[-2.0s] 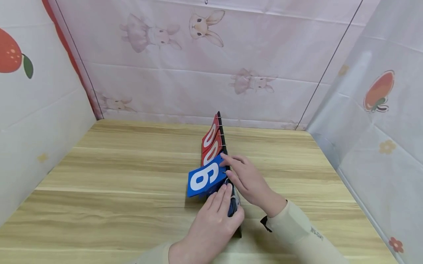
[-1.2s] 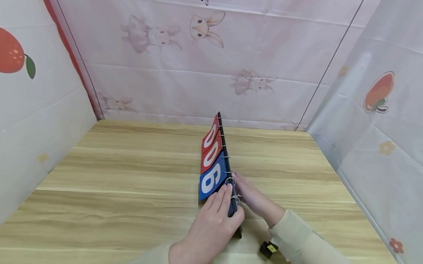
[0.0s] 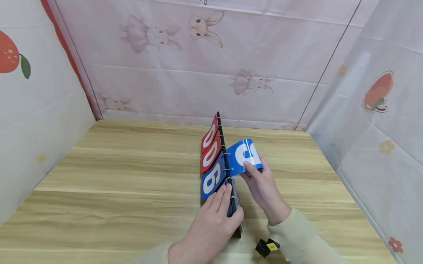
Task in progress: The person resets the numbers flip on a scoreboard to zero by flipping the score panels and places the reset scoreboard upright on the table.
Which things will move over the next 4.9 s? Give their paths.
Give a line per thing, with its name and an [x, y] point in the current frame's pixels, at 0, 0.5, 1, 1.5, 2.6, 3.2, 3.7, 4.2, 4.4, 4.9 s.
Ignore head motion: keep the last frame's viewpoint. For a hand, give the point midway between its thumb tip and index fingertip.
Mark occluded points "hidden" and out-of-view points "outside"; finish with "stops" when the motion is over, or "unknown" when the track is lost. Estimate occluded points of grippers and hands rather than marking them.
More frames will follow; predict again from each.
blue number 5 card: [244, 156] [228, 143] [206, 177] [212, 179] [212, 179] [212, 179] hidden hidden hidden hidden
blue number 4 card: hidden hidden hidden hidden [242, 157] [199, 167] [210, 176] stops
blue number 3 card: hidden hidden hidden hidden hidden hidden hidden hidden [234, 163] [243, 156]
right hand: [244, 156] [233, 153] [223, 159] [229, 169] [239, 156] [226, 158] [220, 160] [226, 172] [229, 167] [242, 157]

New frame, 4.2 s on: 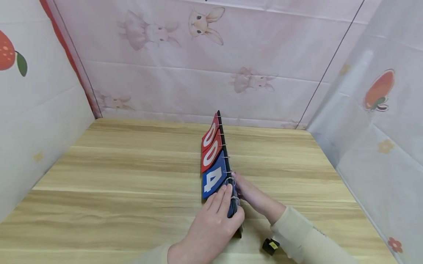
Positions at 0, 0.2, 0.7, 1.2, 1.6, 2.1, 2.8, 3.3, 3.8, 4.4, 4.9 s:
blue number 3 card: hidden [235, 166] [244, 159] [228, 147] [205, 175] [210, 179] [210, 179] [210, 179] [210, 179] hidden hidden
blue number 2 card: hidden hidden hidden hidden hidden hidden [240, 164] [225, 148] [199, 175] [212, 178] [212, 178]
right hand: [226, 172] [229, 167] [243, 157] [231, 156] [223, 165] [232, 165] [241, 163] [231, 154] [219, 166] [230, 167] [233, 169]

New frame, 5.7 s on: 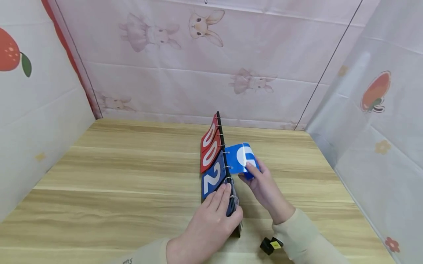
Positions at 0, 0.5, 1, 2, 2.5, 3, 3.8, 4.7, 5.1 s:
blue number 1 card: [241, 158] [222, 154] [193, 162] [196, 168] [211, 184] stops
blue number 0 card: hidden hidden hidden hidden hidden [235, 167] [229, 151] [195, 167] [197, 168]
right hand: [244, 159] [226, 156] [215, 172] [218, 171] [230, 166] [234, 171] [230, 156] [220, 173] [218, 175]

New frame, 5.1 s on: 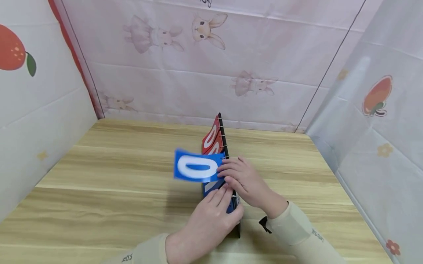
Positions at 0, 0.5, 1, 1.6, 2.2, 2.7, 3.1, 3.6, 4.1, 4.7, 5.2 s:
blue number 0 card: [198, 167] [193, 165] [211, 179] [213, 183] stops
blue number 7 card: hidden hidden hidden hidden [261, 202] [235, 171] [197, 195] [218, 213] [221, 208] stops
left hand: [234, 206] [233, 207] [232, 205] [233, 178] [228, 167] stops
right hand: [219, 175] [219, 173] [221, 166] [236, 200] [258, 187] [231, 204] [217, 211] [216, 216] [233, 203] [236, 205] [236, 206]

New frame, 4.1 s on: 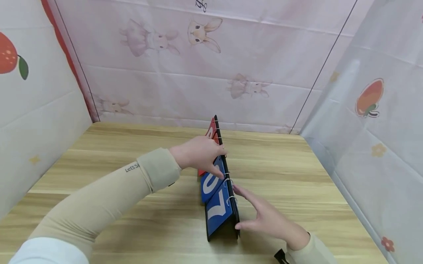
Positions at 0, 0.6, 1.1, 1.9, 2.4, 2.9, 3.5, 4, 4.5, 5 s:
blue number 6 card: hidden hidden hidden [259, 173] [198, 205] [217, 211] [217, 211] [217, 211] [217, 211] hidden
blue number 5 card: hidden hidden hidden hidden hidden hidden hidden [248, 192] [262, 174] [210, 210]
right hand: [231, 203] [233, 205] [233, 206] [247, 195] [218, 211] [228, 197] [235, 200] [244, 200] [248, 191] [216, 212]

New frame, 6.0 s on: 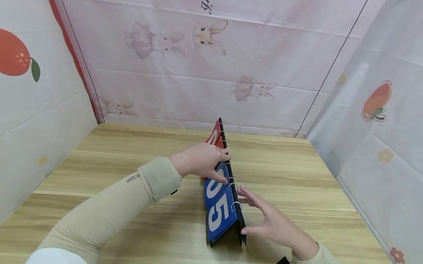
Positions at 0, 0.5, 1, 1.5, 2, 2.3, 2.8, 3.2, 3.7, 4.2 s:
blue number 4 card: hidden [246, 222] [264, 197] [223, 191] [213, 219] [223, 217] stops
blue number 3 card: hidden hidden hidden hidden hidden hidden hidden [249, 208] [272, 184] [213, 200]
right hand: [237, 207] [239, 212] [252, 210] [227, 219] [216, 226] [230, 211] [238, 206] [246, 216] [253, 213] [233, 214]

